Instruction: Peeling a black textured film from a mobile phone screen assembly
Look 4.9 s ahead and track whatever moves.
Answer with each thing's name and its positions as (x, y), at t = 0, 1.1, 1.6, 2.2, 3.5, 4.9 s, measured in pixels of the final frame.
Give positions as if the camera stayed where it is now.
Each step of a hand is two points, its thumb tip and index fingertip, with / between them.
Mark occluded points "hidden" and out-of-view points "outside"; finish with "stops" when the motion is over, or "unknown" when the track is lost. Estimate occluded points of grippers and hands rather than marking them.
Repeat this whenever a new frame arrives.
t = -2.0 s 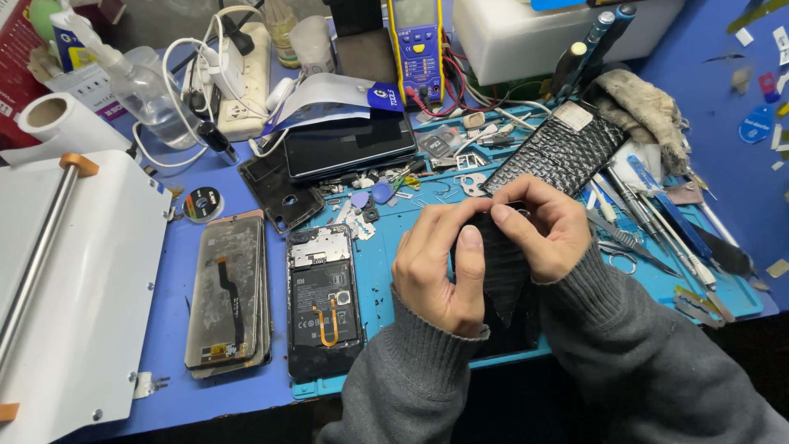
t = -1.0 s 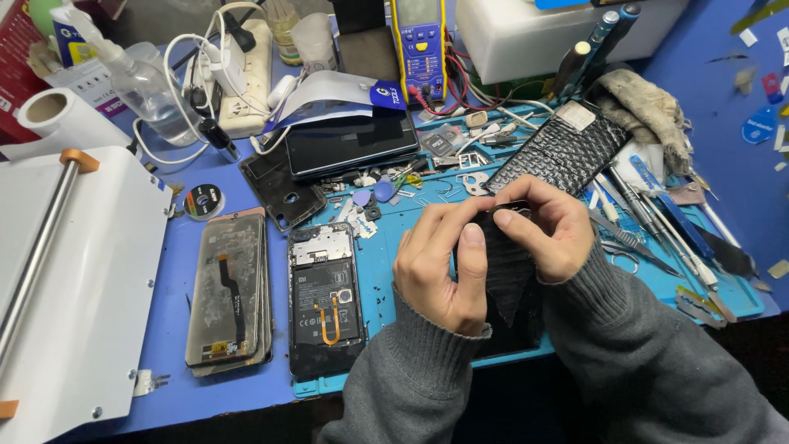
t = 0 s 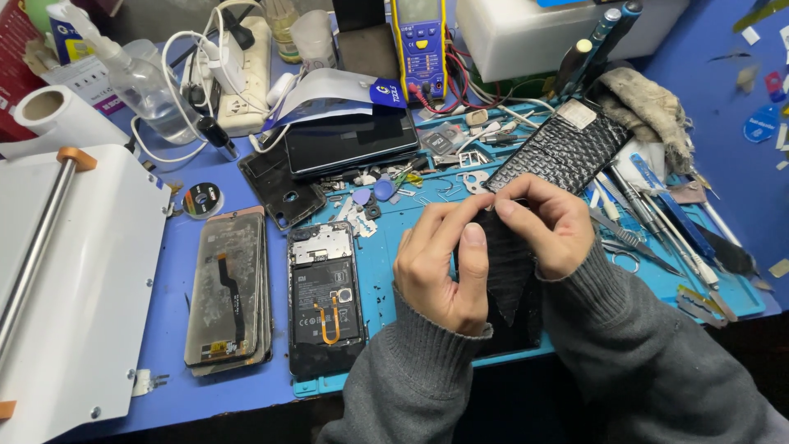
right hand: (502, 202)/(493, 207) (498, 209)/(494, 209) (510, 202)/(498, 205) (503, 200)/(497, 205) (492, 210)/(487, 208) (491, 218)/(490, 210)

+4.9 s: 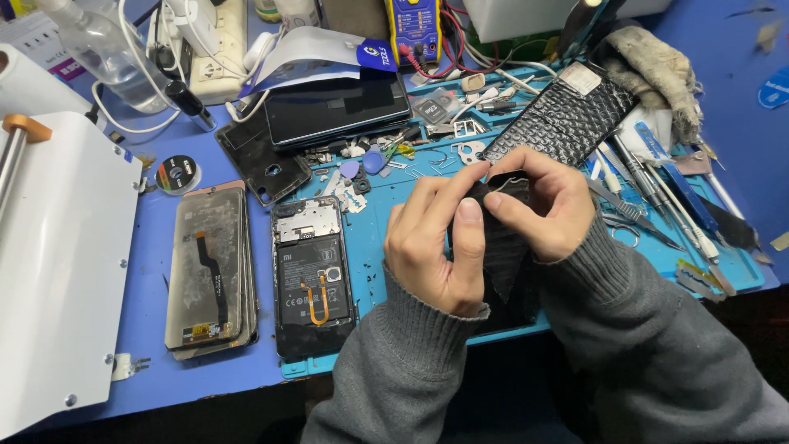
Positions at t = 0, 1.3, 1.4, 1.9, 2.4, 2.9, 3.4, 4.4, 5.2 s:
right hand: (488, 190)/(487, 182) (524, 177)/(516, 191) (519, 172)/(515, 192) (527, 173)/(517, 196) (519, 177)/(509, 194) (530, 176)/(517, 196) (532, 182)/(512, 199) (531, 177)/(516, 204) (503, 187)/(499, 207)

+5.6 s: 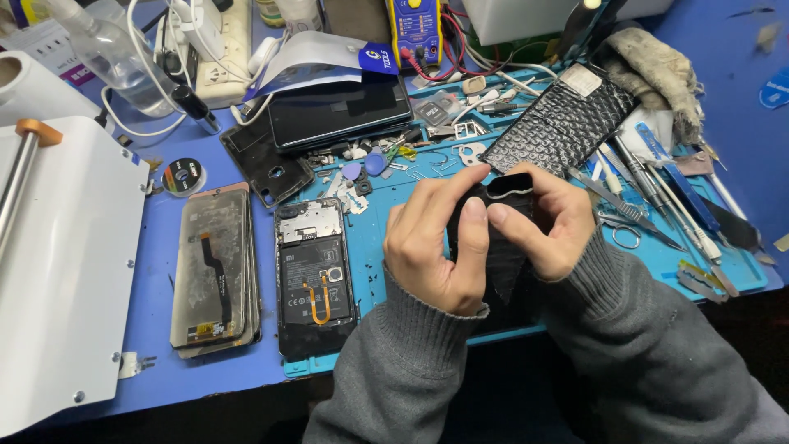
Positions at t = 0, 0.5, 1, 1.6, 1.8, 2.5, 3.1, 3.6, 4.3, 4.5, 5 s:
left hand: (477, 199)/(488, 163) (497, 173)/(491, 179) (494, 174)/(478, 178) (490, 183)/(475, 187) (472, 184)/(480, 188) (488, 184)/(477, 194) (484, 181)/(473, 191) (491, 183)/(471, 178) (491, 181)/(476, 187) (478, 183)/(480, 188) (486, 182)/(472, 189)

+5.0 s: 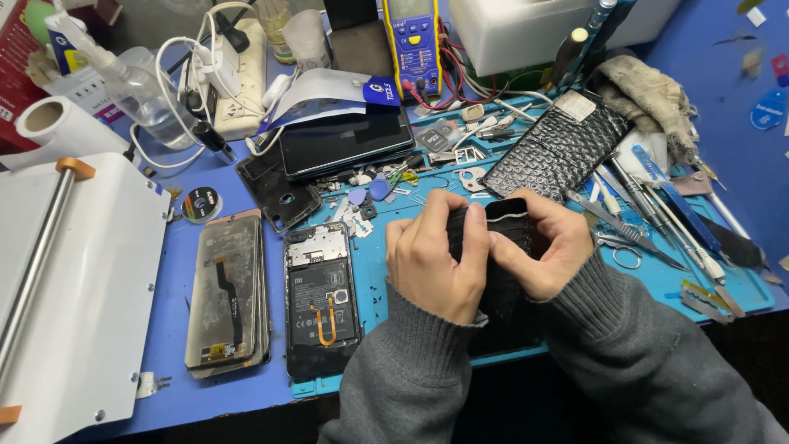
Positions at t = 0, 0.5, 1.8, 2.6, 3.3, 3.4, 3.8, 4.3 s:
left hand: (479, 211)/(468, 218) (479, 211)/(464, 211) (477, 209)/(467, 224) (460, 214)/(464, 227) (449, 218)/(455, 237) stops

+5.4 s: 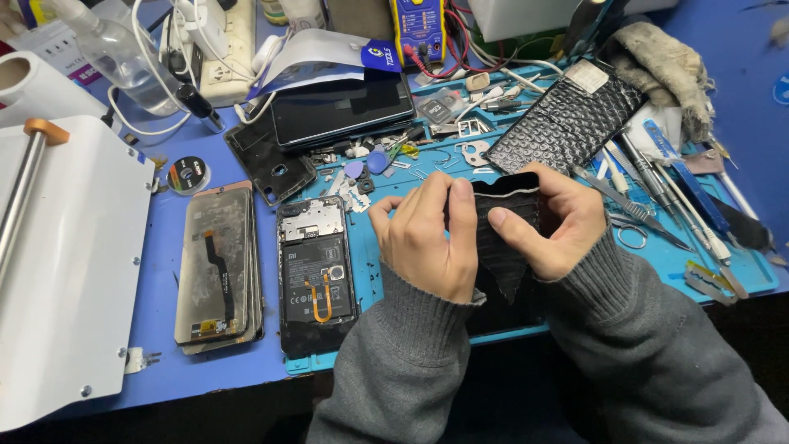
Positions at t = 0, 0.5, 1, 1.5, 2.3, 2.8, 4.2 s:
left hand: (461, 180)/(463, 214) (465, 181)/(457, 217) (446, 185)/(454, 215) (444, 194)/(454, 219) (458, 180)/(461, 215) (440, 194)/(460, 208) (460, 191)/(463, 214)

